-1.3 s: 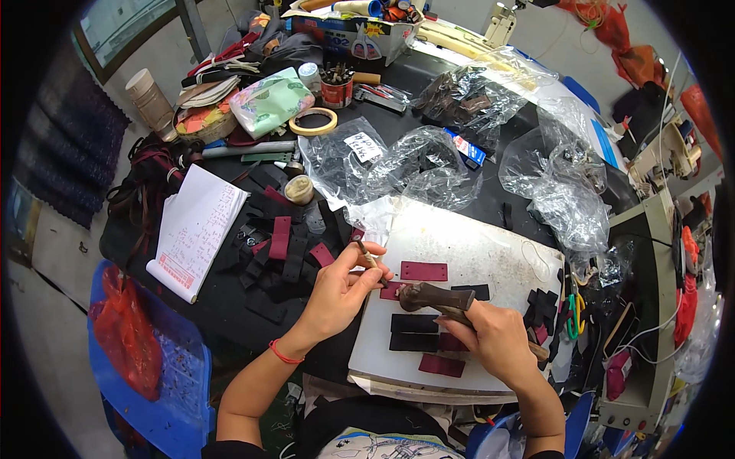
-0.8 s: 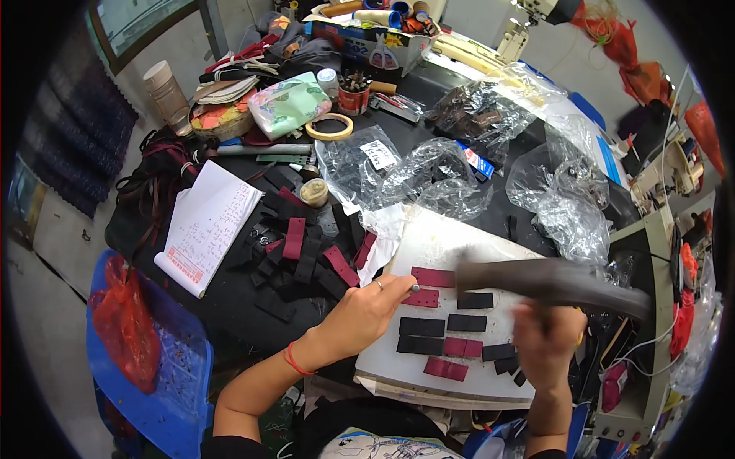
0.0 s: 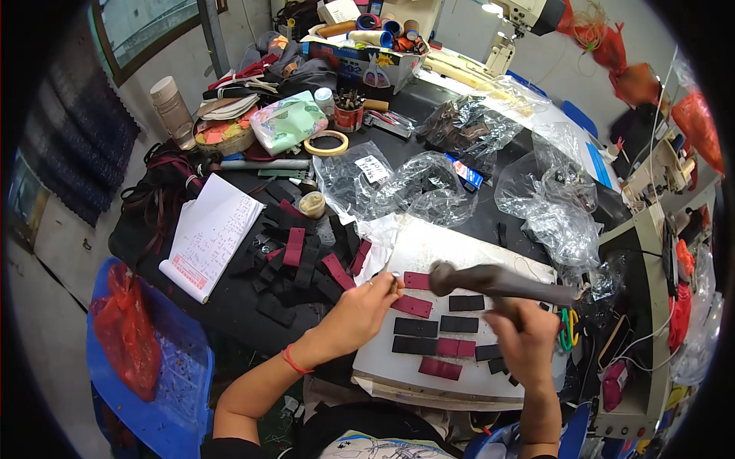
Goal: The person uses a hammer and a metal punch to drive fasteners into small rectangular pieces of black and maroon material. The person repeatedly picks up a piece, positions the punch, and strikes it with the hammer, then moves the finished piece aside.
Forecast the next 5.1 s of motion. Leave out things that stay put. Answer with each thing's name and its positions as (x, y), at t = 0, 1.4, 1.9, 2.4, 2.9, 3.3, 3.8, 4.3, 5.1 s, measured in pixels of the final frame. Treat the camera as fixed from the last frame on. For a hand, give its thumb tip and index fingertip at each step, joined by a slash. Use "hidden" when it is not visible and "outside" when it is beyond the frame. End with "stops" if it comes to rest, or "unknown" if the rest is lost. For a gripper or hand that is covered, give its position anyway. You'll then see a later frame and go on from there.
hammer with wooden handle: (501, 285) (489, 329) (543, 319) (481, 330) (450, 334) (556, 319) (458, 327) (480, 333) (516, 337)
small metal punch: (395, 277) (424, 297) (435, 313) (392, 279) (382, 297) (425, 324) (388, 296) (401, 306) (420, 320)
left hand: (394, 294)/(396, 282) (429, 315)/(429, 301) (436, 329)/(435, 317) (407, 295)/(405, 280) (392, 311)/(394, 296) (399, 333)/(415, 316) (397, 312)/(394, 300) (404, 337)/(410, 320) (427, 333)/(429, 323)
right hand: (487, 318)/(497, 307) (486, 350)/(506, 342) (529, 339)/(534, 337) (473, 351)/(490, 341) (448, 351)/(473, 349) (491, 343)/(501, 327) (456, 350)/(479, 345) (475, 347)/(484, 330) (505, 356)/(512, 347)

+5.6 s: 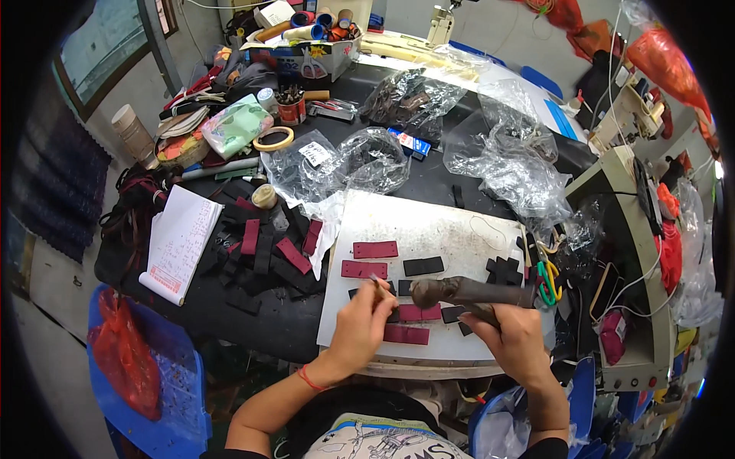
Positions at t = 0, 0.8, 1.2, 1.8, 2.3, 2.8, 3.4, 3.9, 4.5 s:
hammer with wooden handle: (473, 296) (458, 301) (412, 322) (443, 291) (412, 320) (504, 284) (471, 340) (465, 361) (503, 325)
small metal punch: (380, 288) (372, 277) (331, 293) (358, 300) (342, 293) (366, 310) (377, 308) (402, 314) (420, 314)
left hand: (390, 301)/(388, 293) (378, 292)/(377, 276) (342, 302)/(342, 287) (361, 313)/(358, 302) (353, 303)/(347, 297) (365, 322)/(363, 310) (388, 319)/(388, 299) (412, 323)/(413, 315) (421, 329)/(424, 315)
right hand: (466, 323)/(473, 310) (452, 326)/(470, 318) (414, 341)/(436, 331) (432, 322)/(456, 314) (417, 339)/(437, 330) (460, 325)/(473, 304) (465, 356)/(488, 353) (460, 374)/(474, 366) (489, 346)/(499, 336)

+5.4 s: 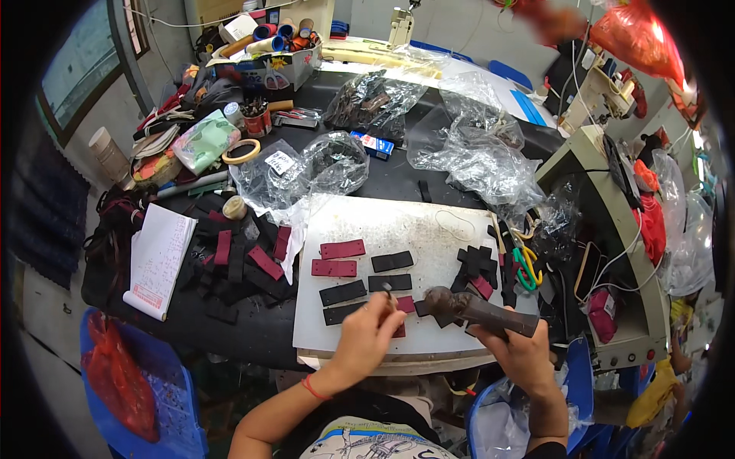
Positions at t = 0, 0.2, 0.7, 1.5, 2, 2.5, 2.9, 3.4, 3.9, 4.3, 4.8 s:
hammer with wooden handle: (482, 314) (443, 335) (420, 337) (421, 328) (419, 339) (441, 307) (488, 307) (547, 288) (481, 297) (480, 279) (428, 312)
small metal punch: (390, 297) (341, 295) (345, 306) (354, 305) (349, 311) (370, 322) (391, 279) (411, 297) (397, 283) (408, 284) (352, 281)
left hand: (398, 319)/(393, 308) (359, 305)/(355, 288) (355, 318)/(356, 302) (361, 321)/(358, 309) (358, 325)/(359, 316) (366, 333)/(365, 321) (400, 294)/(400, 280) (409, 308)/(411, 296) (406, 297)/(402, 290) (407, 297)/(406, 284) (363, 293)/(360, 274)
right hand: (468, 339)/(479, 322) (444, 351)/(460, 341) (425, 353)/(440, 343) (425, 348)/(445, 338) (420, 357)/(443, 350) (439, 332)/(454, 323) (477, 327)/(487, 313) (501, 315)/(512, 296) (480, 320)/(488, 309) (469, 305)/(486, 296) (428, 329)/(451, 321)

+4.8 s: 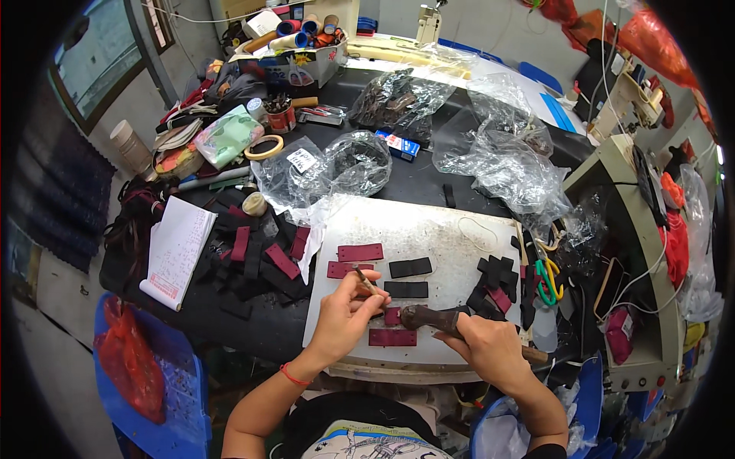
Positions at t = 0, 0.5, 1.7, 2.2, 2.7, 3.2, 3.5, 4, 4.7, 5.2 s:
hammer with wooden handle: (443, 321) (445, 319) (481, 290) (499, 289) (496, 296) (495, 282) (522, 274) (460, 295) (444, 292) (441, 285)
small metal punch: (369, 285) (379, 293) (396, 296) (395, 262) (409, 259) (411, 255) (426, 268) (377, 242) (383, 266) (388, 265)
left hand: (378, 297)/(378, 277) (387, 306)/(385, 296) (394, 314)/(395, 307) (406, 280)/(405, 269) (418, 275)/(418, 266) (422, 274)/(418, 265) (428, 289)/(425, 277) (389, 257)/(390, 242) (390, 278)/(386, 269) (389, 280)/(386, 266)
right hand: (442, 338)/(465, 332) (446, 338)/(463, 329) (474, 317)/(484, 307) (484, 315)/(495, 303) (491, 321)/(499, 306) (482, 302)/(496, 294) (506, 302)/(516, 286) (458, 312)/(482, 308) (447, 312)/(473, 306) (446, 302)/(470, 298)

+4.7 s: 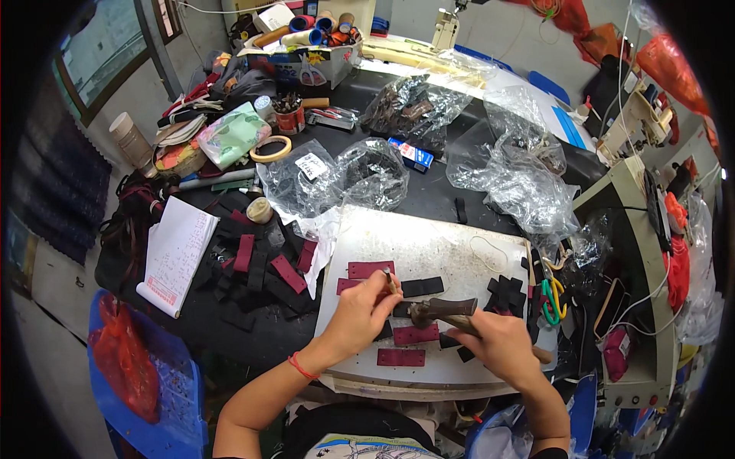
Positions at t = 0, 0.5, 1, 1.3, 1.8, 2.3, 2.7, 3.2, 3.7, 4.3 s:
hammer with wooden handle: (452, 312) (450, 305) (451, 306) (470, 286) (508, 290) (562, 260) (507, 271) (533, 264) (506, 271) (450, 291)
small metal punch: (392, 283) (397, 283) (397, 287) (405, 273) (418, 251) (429, 255) (430, 261) (429, 259) (420, 240) (383, 262)
left hand: (398, 296)/(395, 286) (397, 298)/(394, 284) (398, 303)/(398, 292) (404, 312)/(401, 301) (430, 266)/(426, 255) (437, 271)/(432, 267) (434, 274)/(429, 265) (438, 278)/(431, 271) (431, 261)/(426, 250) (395, 275)/(393, 253)
right hand: (454, 333)/(480, 327) (454, 323)/(477, 319) (457, 324)/(479, 321) (472, 308)/(487, 302) (498, 316)/(509, 307) (534, 285)/(542, 282) (499, 292)/(516, 286) (521, 291)/(533, 279) (497, 297)/(517, 294) (449, 309)/(471, 306)

